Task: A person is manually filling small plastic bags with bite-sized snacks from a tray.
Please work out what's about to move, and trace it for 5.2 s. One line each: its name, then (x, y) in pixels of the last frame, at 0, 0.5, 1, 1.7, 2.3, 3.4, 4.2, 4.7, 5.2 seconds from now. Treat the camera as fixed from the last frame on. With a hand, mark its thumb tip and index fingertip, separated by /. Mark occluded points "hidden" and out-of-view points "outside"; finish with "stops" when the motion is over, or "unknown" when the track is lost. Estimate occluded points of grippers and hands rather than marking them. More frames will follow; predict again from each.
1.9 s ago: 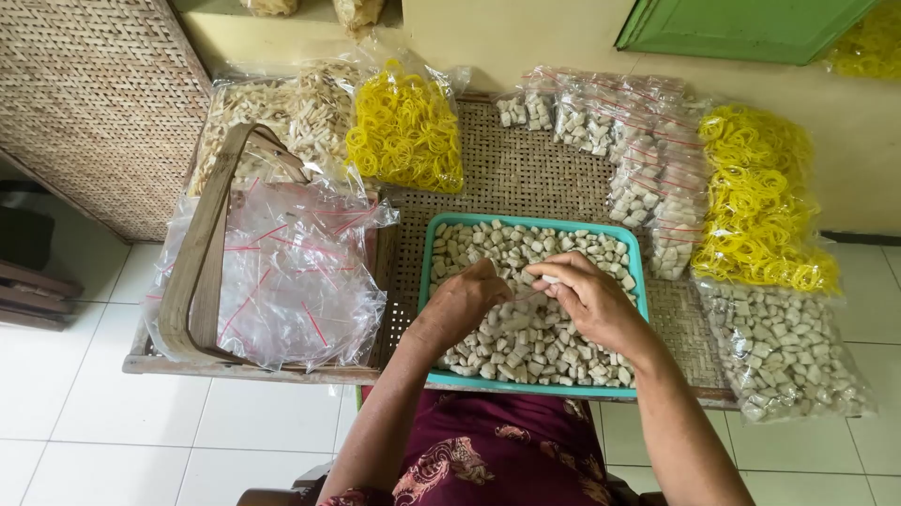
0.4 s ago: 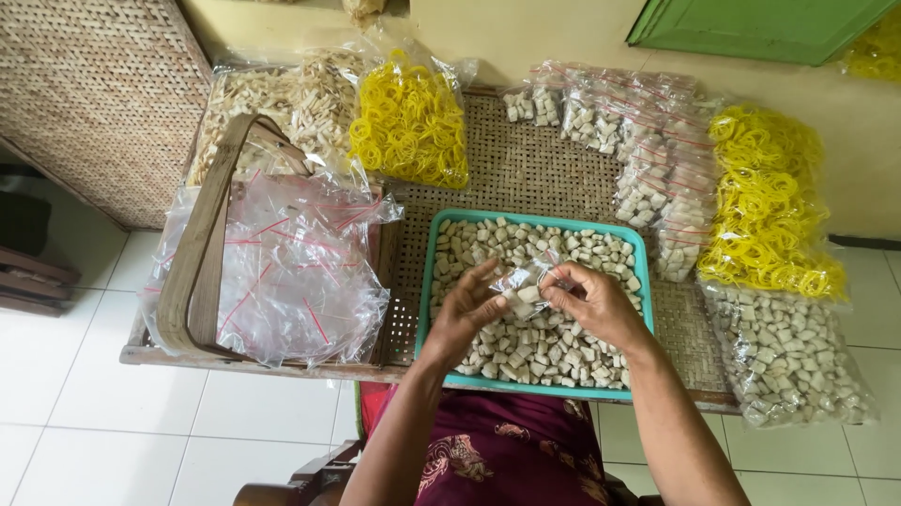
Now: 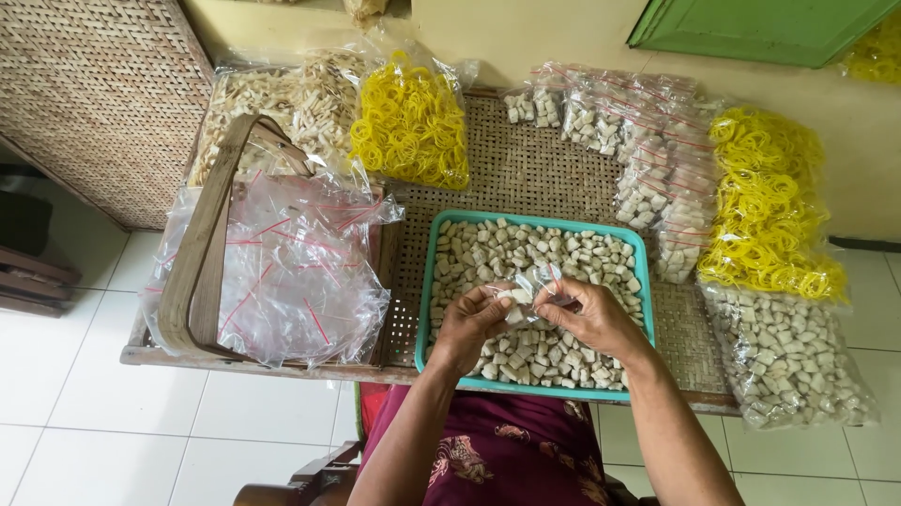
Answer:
small clear zip bag of snacks: (524, 298) (524, 304) (519, 308) (519, 311) (510, 335) (464, 316) (492, 294) stops
left hand: (511, 298)/(512, 289) (512, 302)/(510, 298) (517, 309)/(515, 296) (513, 303)/(517, 297) (514, 328)/(522, 315) (439, 315)/(449, 312) (471, 283)/(478, 284) (485, 269)/(488, 276) (479, 274)/(484, 275)
right hand: (540, 311)/(539, 306) (536, 318)/(518, 302) (533, 320)/(516, 304) (545, 331)/(527, 319) (531, 331)/(524, 332) (472, 270)/(455, 245) (546, 267)/(536, 253) (513, 272)/(499, 259) (531, 274)/(503, 280)

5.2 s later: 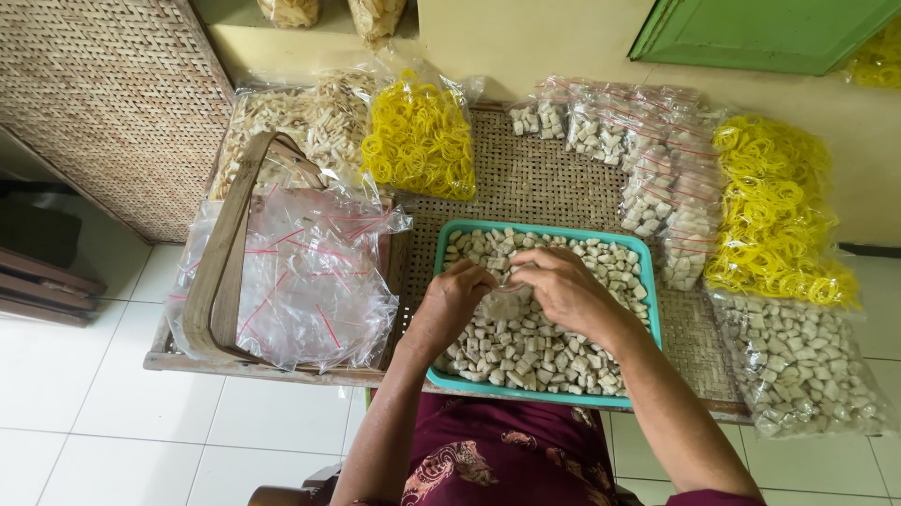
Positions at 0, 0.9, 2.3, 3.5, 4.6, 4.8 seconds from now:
small clear zip bag of snacks: (505, 301) (501, 296) (512, 293) (523, 292) (513, 277) (512, 276)
left hand: (489, 282)/(493, 284) (481, 277)/(491, 276) (491, 273)/(501, 270) (510, 272)/(515, 271) (535, 300)/(516, 262) (517, 298)/(519, 281)
right hand: (539, 283)/(512, 288) (593, 291)/(582, 272) (576, 299)/(563, 287) (547, 274)/(525, 267) (544, 275)/(537, 276) (548, 276)/(537, 278)

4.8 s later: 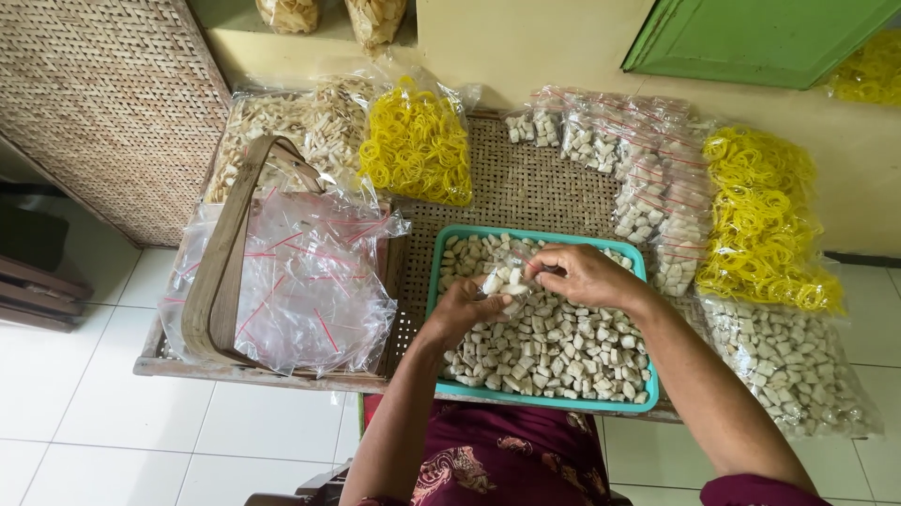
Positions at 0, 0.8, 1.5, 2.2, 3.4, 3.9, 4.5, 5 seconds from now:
small clear zip bag of snacks: (505, 278) (510, 288) (474, 279) (478, 290) (507, 309) (511, 312) (512, 309) (518, 317)
left hand: (511, 301)/(512, 284) (508, 308)/(512, 288) (480, 279)/(483, 272) (478, 291)/(483, 287) (507, 317)/(512, 310) (523, 314)/(523, 312) (522, 314)/(525, 300) (513, 300)/(518, 291)
right hand: (541, 278)/(531, 281) (536, 286)/(526, 283) (586, 262)/(575, 247) (574, 266)/(566, 254) (542, 301)/(526, 287) (537, 300)/(515, 289) (531, 312)/(519, 289) (534, 293)/(511, 285)

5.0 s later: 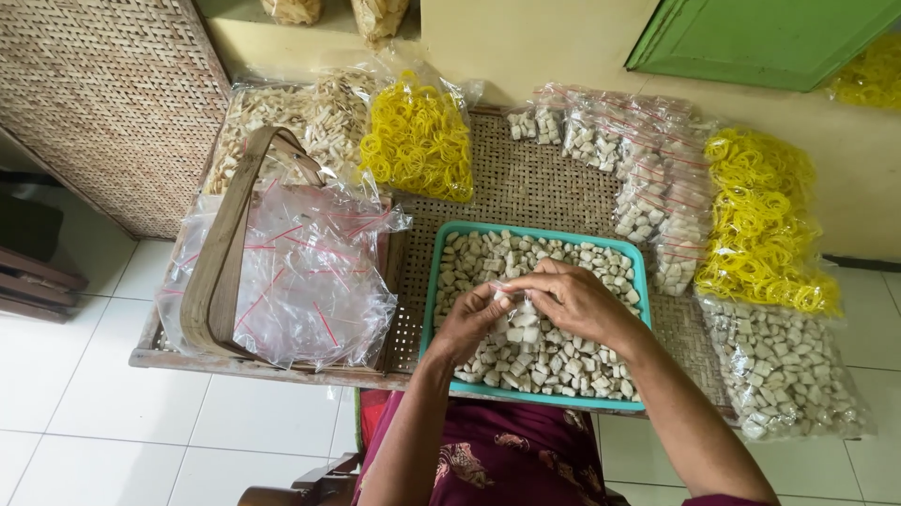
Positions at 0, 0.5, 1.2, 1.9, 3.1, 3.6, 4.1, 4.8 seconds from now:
small clear zip bag of snacks: (518, 315) (502, 287) (501, 293) (483, 283) (503, 306) (503, 308) (501, 299) (486, 291)
left hand: (514, 298)/(519, 289) (491, 272)/(499, 264) (496, 275)/(506, 267) (478, 270)/(485, 259) (509, 296)/(508, 285) (509, 299)/(507, 285) (506, 293)/(508, 279) (484, 277)/(486, 271)
right hand: (535, 292)/(512, 282) (547, 278)/(533, 264) (545, 296)/(538, 286) (566, 293)/(556, 285) (512, 281)/(509, 274) (510, 286)/(511, 281) (528, 280)/(511, 286) (549, 316)/(541, 309)

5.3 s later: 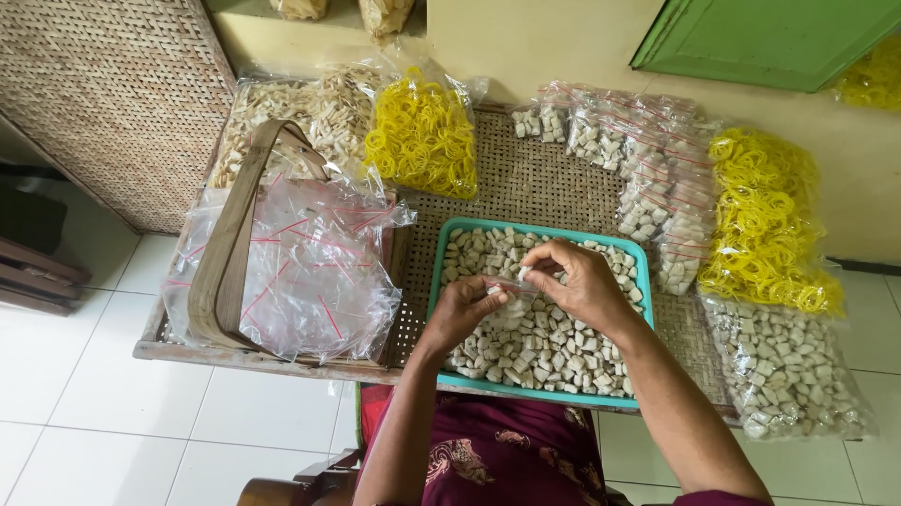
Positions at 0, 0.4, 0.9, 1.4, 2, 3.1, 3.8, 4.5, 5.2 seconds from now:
small clear zip bag of snacks: (510, 304) (513, 309) (514, 309) (515, 300) (537, 322) (595, 284) (641, 215) stops
left hand: (517, 296)/(520, 284) (517, 305)/(518, 294) (517, 298)/(520, 288) (521, 292)/(525, 281) (542, 300)/(542, 300) (529, 295)/(535, 285) (493, 334)/(501, 330) (335, 293)/(327, 259) (283, 253)/(279, 233)
right hand: (529, 278)/(527, 265) (523, 289)/(521, 283) (545, 281)/(521, 282) (530, 290)/(527, 284) (554, 308)/(554, 306) (618, 277)/(611, 268) (656, 213)/(654, 211) (659, 295)/(653, 277) (654, 332)/(651, 313)

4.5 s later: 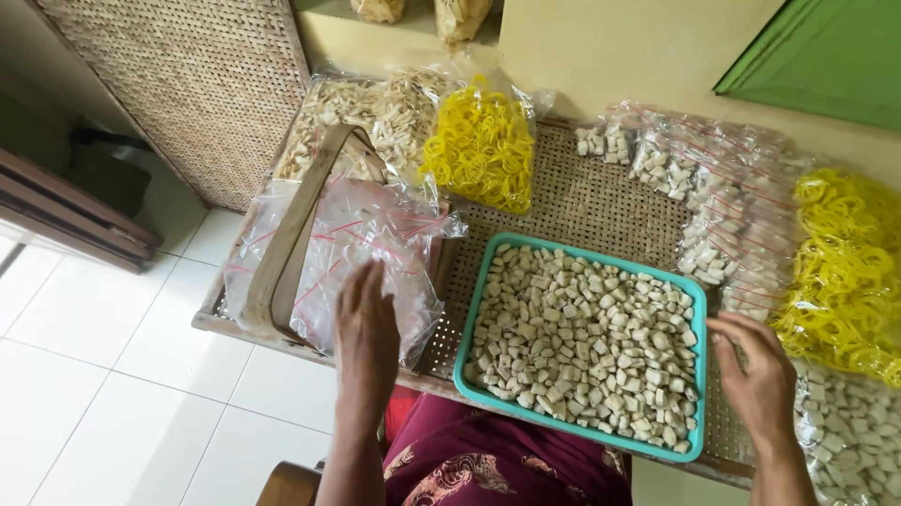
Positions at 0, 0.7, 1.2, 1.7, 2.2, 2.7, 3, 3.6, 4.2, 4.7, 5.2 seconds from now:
small empty clear zip bag: hidden hidden hidden hidden (364, 263) (400, 286) (582, 412) (599, 385) (576, 408) (583, 395) (567, 389)
left hand: (380, 298)/(377, 264) (335, 250)/(333, 230) (400, 272)/(344, 236) (386, 277)/(349, 234) (343, 260)/(349, 249) (399, 274)/(399, 273) (598, 406)/(606, 417) (590, 396)/(584, 367) (588, 412)/(580, 369) (589, 406)/(572, 396) (566, 409)/(555, 403)
right hand: (718, 343)/(713, 323) (707, 382)/(706, 361) (710, 385)/(705, 365) (704, 385)/(698, 365) (692, 385)/(687, 366) (676, 382)/(670, 363) (557, 421)/(561, 386) (634, 378)/(615, 374) (598, 400)/(586, 396) (618, 392)/(608, 371) (592, 406)/(575, 397)

